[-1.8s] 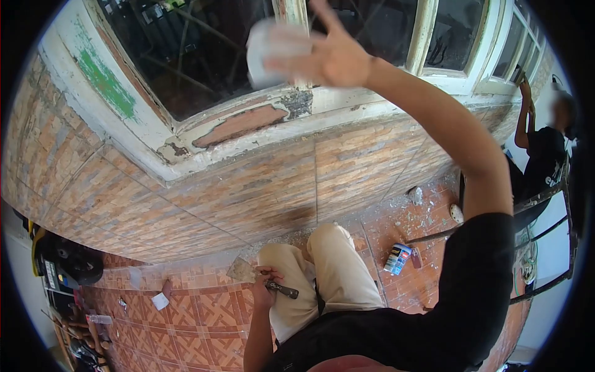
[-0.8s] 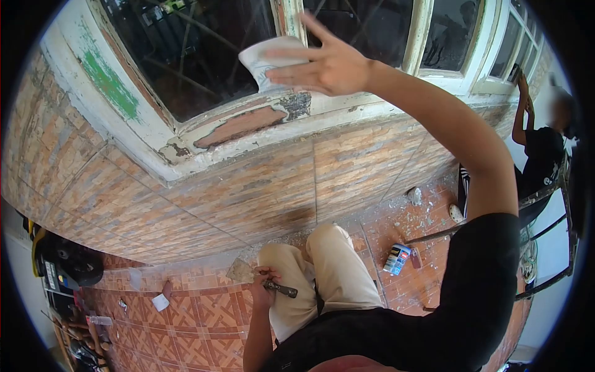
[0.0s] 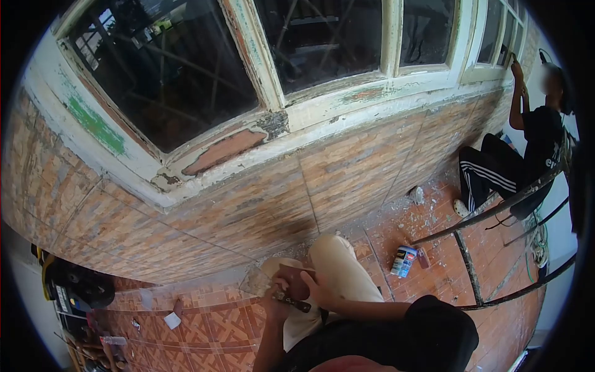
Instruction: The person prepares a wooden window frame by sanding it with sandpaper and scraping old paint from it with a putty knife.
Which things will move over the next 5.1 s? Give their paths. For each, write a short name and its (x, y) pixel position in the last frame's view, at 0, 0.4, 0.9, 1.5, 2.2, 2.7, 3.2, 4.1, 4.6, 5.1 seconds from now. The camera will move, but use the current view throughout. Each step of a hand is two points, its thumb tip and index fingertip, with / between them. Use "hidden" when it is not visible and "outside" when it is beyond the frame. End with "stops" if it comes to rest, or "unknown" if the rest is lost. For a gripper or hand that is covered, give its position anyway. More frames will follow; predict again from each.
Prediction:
sheet of sandpaper: (295, 281) (292, 266) (287, 259) (256, 283) (190, 150) (258, 75) (261, 86) (249, 82) (252, 81) (242, 62)
putty knife with dark handle: (271, 292) (261, 288) (261, 285) (292, 264) (301, 272) (300, 273) (298, 273) (309, 277) stops
left hand: (274, 286)/(281, 282) (263, 281)/(271, 268) (269, 278)/(277, 257) (247, 282)/(244, 274) (208, 162)/(191, 142) (266, 93)/(275, 61) (266, 106)/(275, 77) (268, 92)/(250, 69) (270, 99)/(256, 75) (263, 83)/(249, 59)
right hand: (304, 269)/(301, 270) (314, 236)/(301, 238) (306, 270)/(290, 274) (307, 289)/(305, 280) (315, 289)/(318, 278) stops

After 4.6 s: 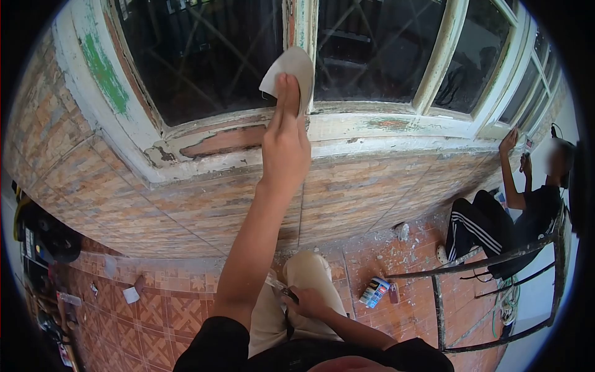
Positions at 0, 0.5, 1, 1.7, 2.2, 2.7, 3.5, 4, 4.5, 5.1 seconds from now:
sheet of sandpaper: (288, 76) (287, 52) (293, 28) (294, 46) (270, 40) (293, 41) (290, 44) (291, 68) outside outside
left hand: (301, 101)/(294, 71) (302, 81)/(295, 52) (294, 72)/(295, 29) (296, 76)/(292, 39) (291, 69)/(274, 23) (306, 76)/(281, 30) (306, 70)/(286, 28) (303, 94)/(286, 55) (296, 16)/outside (303, 30)/outside

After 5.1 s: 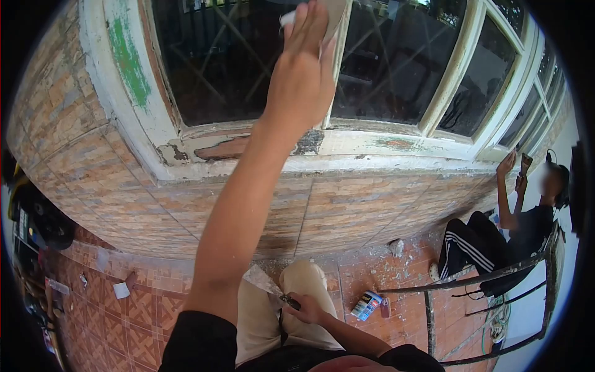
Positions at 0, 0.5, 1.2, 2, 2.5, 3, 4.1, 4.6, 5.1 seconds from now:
sheet of sandpaper: (316, 17) outside (315, 36) (319, 12) (322, 11) (324, 7) outside (322, 9) outside
left hand: (334, 51)/(326, 12) (333, 14)/outside (330, 64)/(312, 18) (336, 41)/(326, 6) (333, 36)/(325, 5) (333, 26)/outside (340, 4)/outside (338, 31)/outside (337, 25)/outside

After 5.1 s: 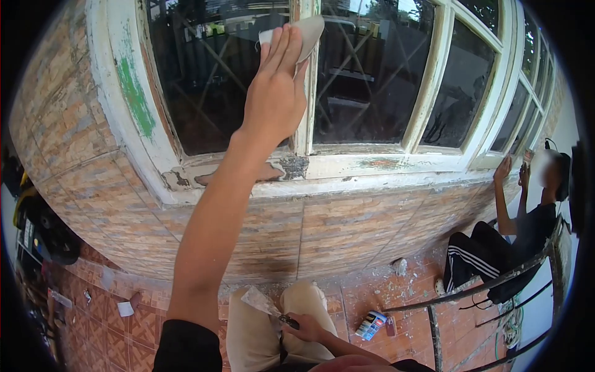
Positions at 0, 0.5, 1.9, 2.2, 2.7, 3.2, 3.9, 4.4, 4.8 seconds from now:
sheet of sandpaper: (296, 37) (291, 69) hidden (286, 89) (285, 86) (288, 91) (288, 77) (294, 118) (293, 105)
left hand: (305, 61)/(299, 26) (302, 88)/(293, 50) (305, 5)/outside (304, 94)/(291, 61) (297, 98)/(290, 63) (295, 103)/(295, 66) (299, 100)/(294, 61) (302, 130)/(294, 94) (292, 123)/(298, 80)

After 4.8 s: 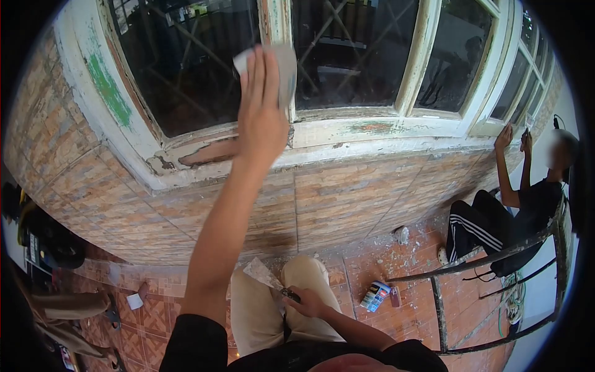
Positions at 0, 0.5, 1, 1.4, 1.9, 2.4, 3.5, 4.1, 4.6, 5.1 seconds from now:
sheet of sandpaper: (268, 71) (261, 46) (261, 29) outside (266, 16) (249, 11) (268, 90) (266, 96) (265, 97) (257, 113)
left hand: (270, 90)/(269, 44) (266, 71)/(264, 24) (274, 60)/(265, 14) (269, 16)/outside (274, 52)/(267, 9) (275, 35)/(259, 8) (279, 110)/(284, 76) (276, 123)/(282, 87) (272, 124)/(278, 88) (255, 141)/(273, 108)

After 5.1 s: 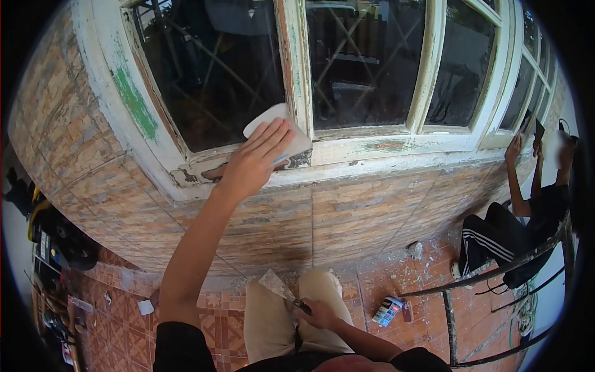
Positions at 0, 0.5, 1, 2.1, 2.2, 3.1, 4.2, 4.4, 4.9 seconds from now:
sheet of sandpaper: (278, 132) (275, 135) hidden (275, 131) (271, 131) hidden (272, 46) (269, 18) (268, 17)

